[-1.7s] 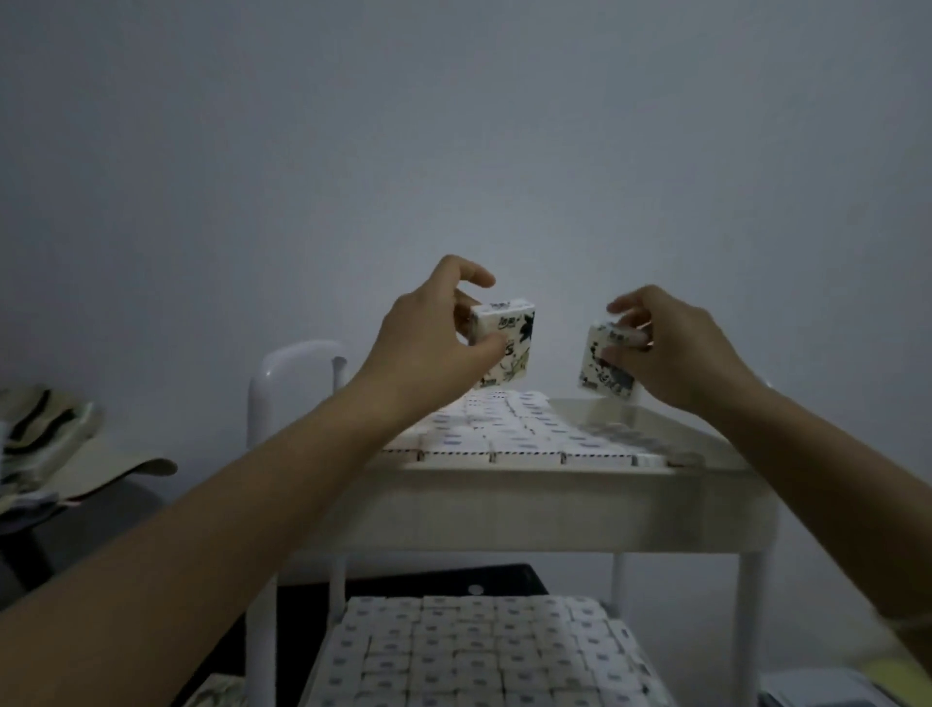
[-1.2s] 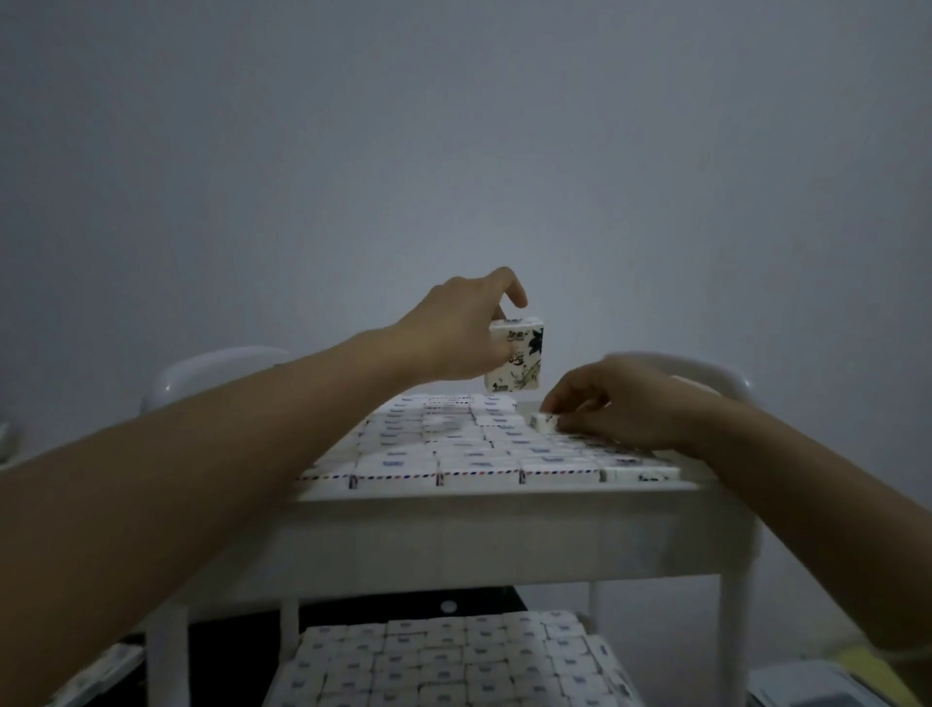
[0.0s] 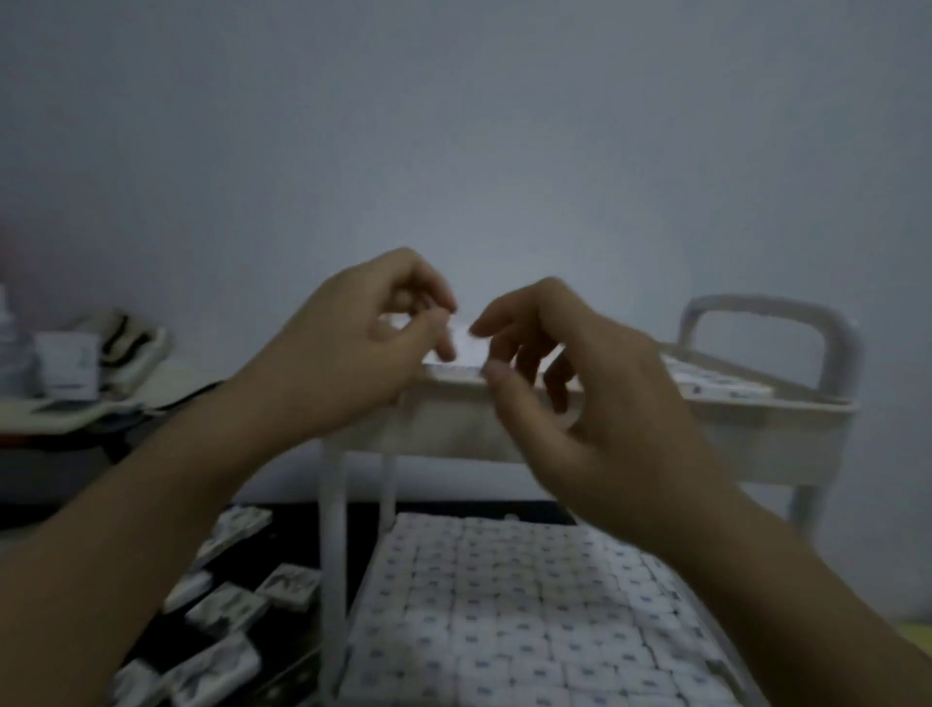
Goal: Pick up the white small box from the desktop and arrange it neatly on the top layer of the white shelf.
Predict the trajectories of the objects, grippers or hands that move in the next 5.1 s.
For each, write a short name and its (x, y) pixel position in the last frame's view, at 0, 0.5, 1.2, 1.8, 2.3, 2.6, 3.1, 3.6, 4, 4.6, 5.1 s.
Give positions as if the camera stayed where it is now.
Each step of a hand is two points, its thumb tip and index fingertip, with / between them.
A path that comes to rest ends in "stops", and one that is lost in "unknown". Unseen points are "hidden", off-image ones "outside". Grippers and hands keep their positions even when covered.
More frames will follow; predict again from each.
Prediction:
small white box with blue figure: outside outside outside outside outside (243, 562) (537, 272) (576, 279) (610, 290) (635, 326) hidden
small white box with dark drawing: hidden (180, 690) outside outside (223, 631) (443, 426) (640, 283) (635, 334) hidden hidden hidden
left hand: (450, 310)/(459, 312) outside outside outside (136, 697)/(139, 647) (347, 517)/(341, 456) (551, 258)/(544, 225) (580, 274)/(564, 255) (599, 287)/(601, 266) (636, 328)/(634, 305) (554, 271)/(584, 288)
right hand: (479, 358)/(472, 338) (219, 680)/(189, 623) (189, 690)/(242, 639) (189, 706)/(203, 686) (251, 597)/(269, 596) (468, 404)/(497, 389) (645, 268)/(644, 245) (635, 337)/(629, 322) (637, 343)/(626, 337) (667, 318)/(645, 309) (605, 251)/(597, 251)

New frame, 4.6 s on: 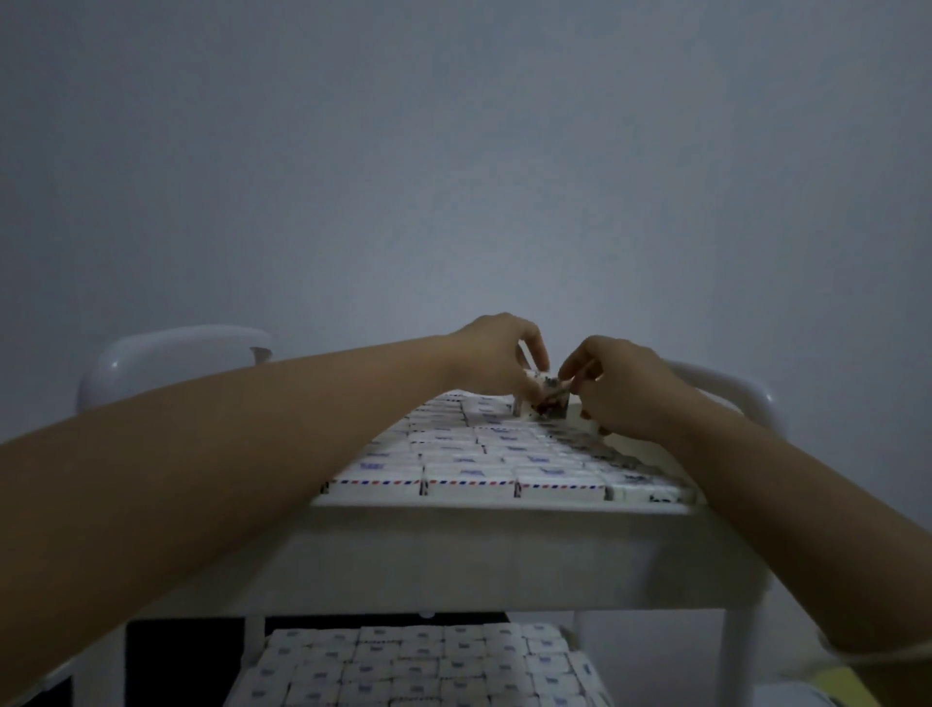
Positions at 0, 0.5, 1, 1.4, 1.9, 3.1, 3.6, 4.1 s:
small white box with dark drawing: hidden hidden hidden hidden outside outside outside (448, 319)
small white box with blue figure: outside outside outside outside outside outside hidden (565, 325)
left hand: (549, 394)/(546, 366) (442, 334)/(479, 355) outside unknown
right hand: (580, 383)/(558, 373) (500, 313)/(491, 312) outside outside outside outside outside/(204, 587) (550, 271)/(556, 317)

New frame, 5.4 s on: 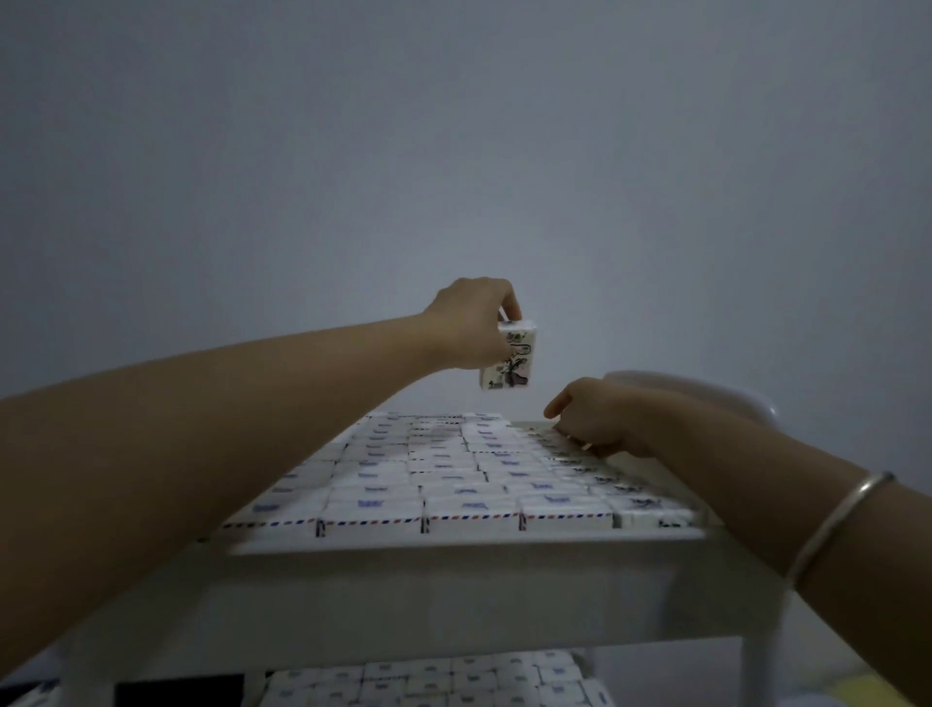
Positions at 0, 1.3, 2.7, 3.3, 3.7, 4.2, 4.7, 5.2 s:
small white box with dark drawing: hidden hidden outside outside outside outside (285, 436) (458, 353)
small white box with plant print: hidden hidden outside outside outside outside (516, 366) (533, 378)
left hand: (504, 340)/(514, 314) (471, 387)/(503, 405) outside outside outside outside (330, 408)/(348, 382) (463, 338)/(451, 326)
right hand: (564, 424)/(547, 426) (578, 405)/(535, 385) outside outside outside outside (511, 340)/(506, 288) (543, 356)/(526, 344)

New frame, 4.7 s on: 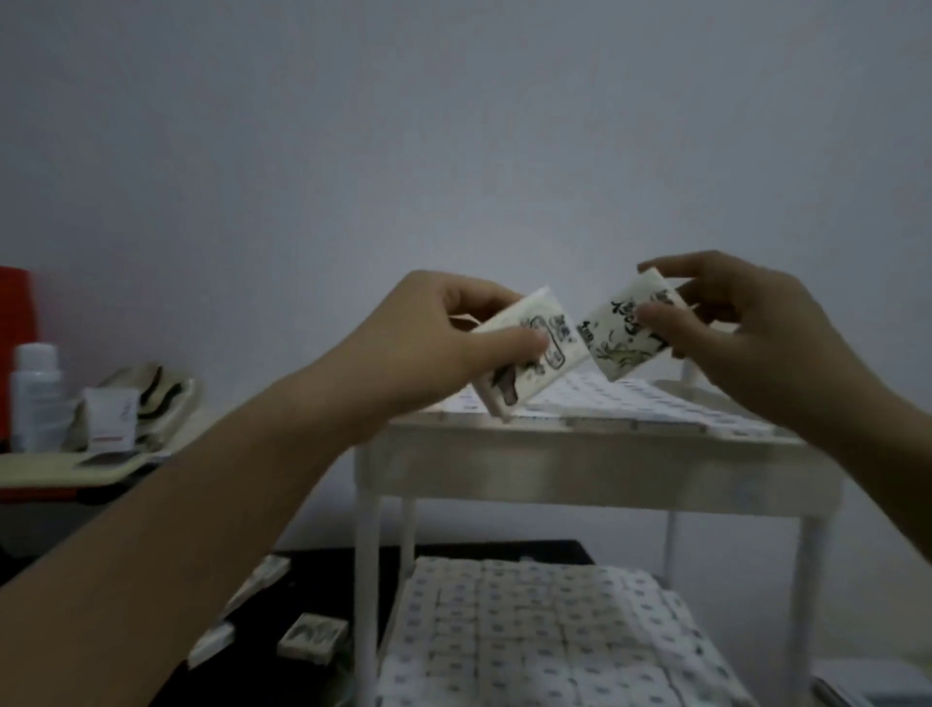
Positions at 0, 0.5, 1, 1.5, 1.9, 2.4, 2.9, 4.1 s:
small white box with dark drawing: (524, 351) (571, 320) (596, 335) (612, 351) (617, 363) hidden hidden hidden
small white box with plant print: (633, 324) (627, 343) (616, 369) hidden hidden hidden hidden hidden
small white box with dark drawing: (313, 637) (313, 637) (313, 637) (313, 637) (313, 637) (313, 637) (313, 637) (244, 703)
left hand: (542, 339)/(549, 326) (575, 309)/(565, 299) (599, 323)/(593, 310) (613, 345)/(606, 336) (621, 358)/(615, 353) (575, 332)/(580, 343) (339, 395)/(365, 390) outside
right hand: (638, 304)/(631, 271) (636, 324)/(621, 314) (620, 367)/(607, 365) (627, 371)/(621, 372) (642, 363)/(637, 329) (655, 360)/(617, 358) (421, 368)/(421, 329) outside/(265, 644)

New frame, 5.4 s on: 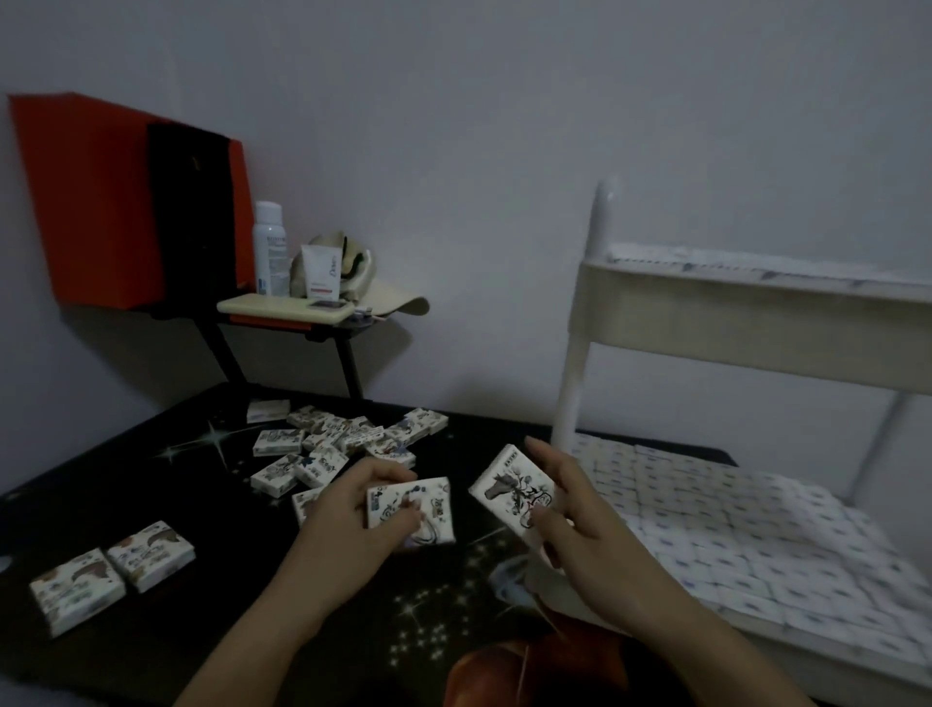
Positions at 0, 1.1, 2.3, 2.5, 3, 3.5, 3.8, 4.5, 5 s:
small white box with blue figure: (411, 513) outside outside outside hidden hidden hidden hidden hidden
small white box with dark drawing: (517, 493) outside outside outside hidden hidden hidden hidden hidden
small white box with brown crescent: (77, 590) (77, 590) (77, 590) (77, 590) (77, 590) (77, 590) (129, 583) (223, 569) (274, 561)
small white box with brown crescent: (151, 554) (151, 554) (151, 554) (151, 554) (151, 554) (151, 554) (151, 554) (271, 490) (313, 561)
small white box with blue figure: (387, 456) (387, 456) (387, 456) (387, 456) (387, 456) (387, 456) (387, 456) (398, 482) (453, 576)
small white printed box: (425, 421) (425, 421) (425, 421) (425, 421) (425, 421) (425, 421) (419, 422) (404, 423) (443, 483)
small white printed box: hidden hidden hidden hidden hidden hidden hidden (362, 468) (426, 538)
small white printed box: hidden hidden hidden hidden hidden hidden hidden (349, 448) (388, 496)
left hand: (416, 511)/(416, 483) outside outside outside (866, 287)/(899, 304) (274, 509)/(280, 508) (156, 525)/(137, 516) (274, 472)/(293, 445) (285, 475)/(313, 472)
right hand: (529, 499)/(516, 435) outside outside outside outside/(916, 337) (362, 470)/(374, 450) (352, 403)/(373, 399) (367, 447)/(354, 432) (406, 453)/(399, 431)

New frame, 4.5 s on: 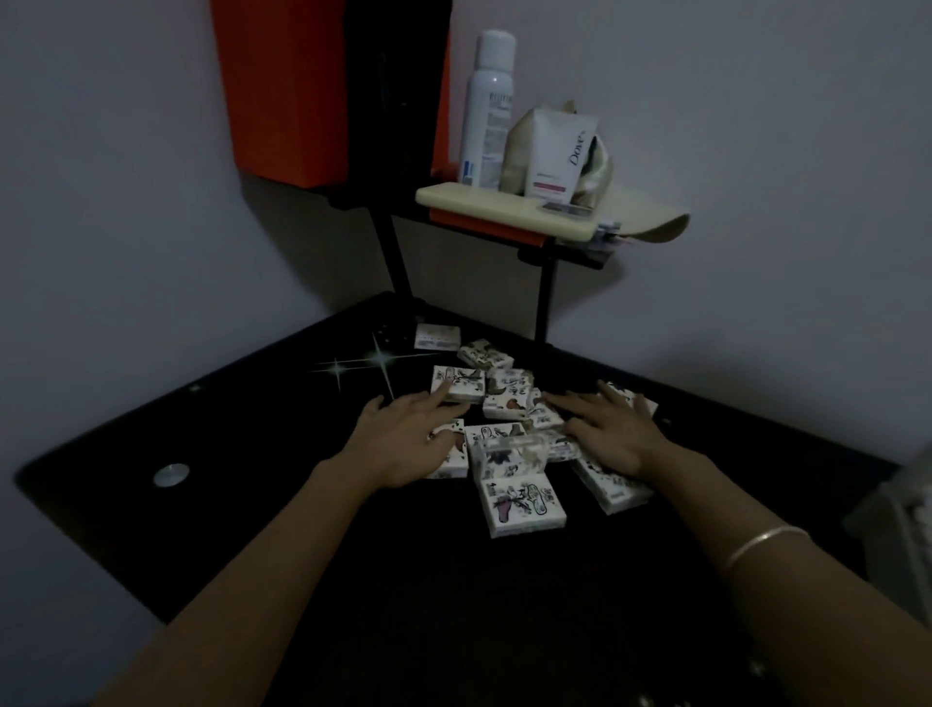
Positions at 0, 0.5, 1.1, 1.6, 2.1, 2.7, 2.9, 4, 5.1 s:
small white box with brown crescent: (400, 548) (445, 540) (428, 561) (428, 561) (428, 561) (428, 561) (428, 561) hidden hidden
small white box with brown crescent: (449, 452) (494, 560) (494, 560) (494, 560) (494, 560) (494, 560) (494, 560) hidden hidden
small white box with dark drawing: (459, 382) (459, 382) (459, 382) (459, 382) (532, 508) (569, 491) (686, 490) hidden hidden
small white box with brown crescent: (508, 394) (508, 394) (508, 394) (508, 394) (572, 498) (665, 476) (760, 485) hidden hidden
small plain white box: (437, 337) (437, 337) (443, 334) (468, 404) (476, 442) (476, 442) hidden hidden hidden
small white printed box: (485, 354) (485, 354) (476, 359) (514, 433) (539, 449) hidden hidden hidden hidden
small white box with blue figure: (612, 483) (723, 684) (723, 684) (723, 684) (723, 684) (723, 684) (723, 684) hidden hidden
small white printed box: (632, 402) (749, 549) (749, 549) (749, 549) (749, 549) (749, 549) (749, 549) hidden hidden
small white printed box: (556, 445) (669, 595) (669, 595) (669, 595) (669, 595) (669, 595) (669, 595) hidden hidden
small white printed box: (542, 414) (613, 512) (613, 512) (613, 512) (613, 512) (613, 512) (613, 512) hidden hidden
left hand: (455, 430)/(471, 393) (481, 451)/(507, 448) (459, 351)/(456, 331) (492, 432)/(488, 390) (540, 490)/(484, 486) (540, 480)/(531, 435) (591, 455)/(604, 419) unknown
right hand: (561, 415)/(541, 389) (641, 453)/(624, 412) (463, 376)/(475, 347) (541, 437)/(514, 435) (555, 508)/(580, 465) (657, 466)/(676, 456) (747, 443)/(778, 442) unknown

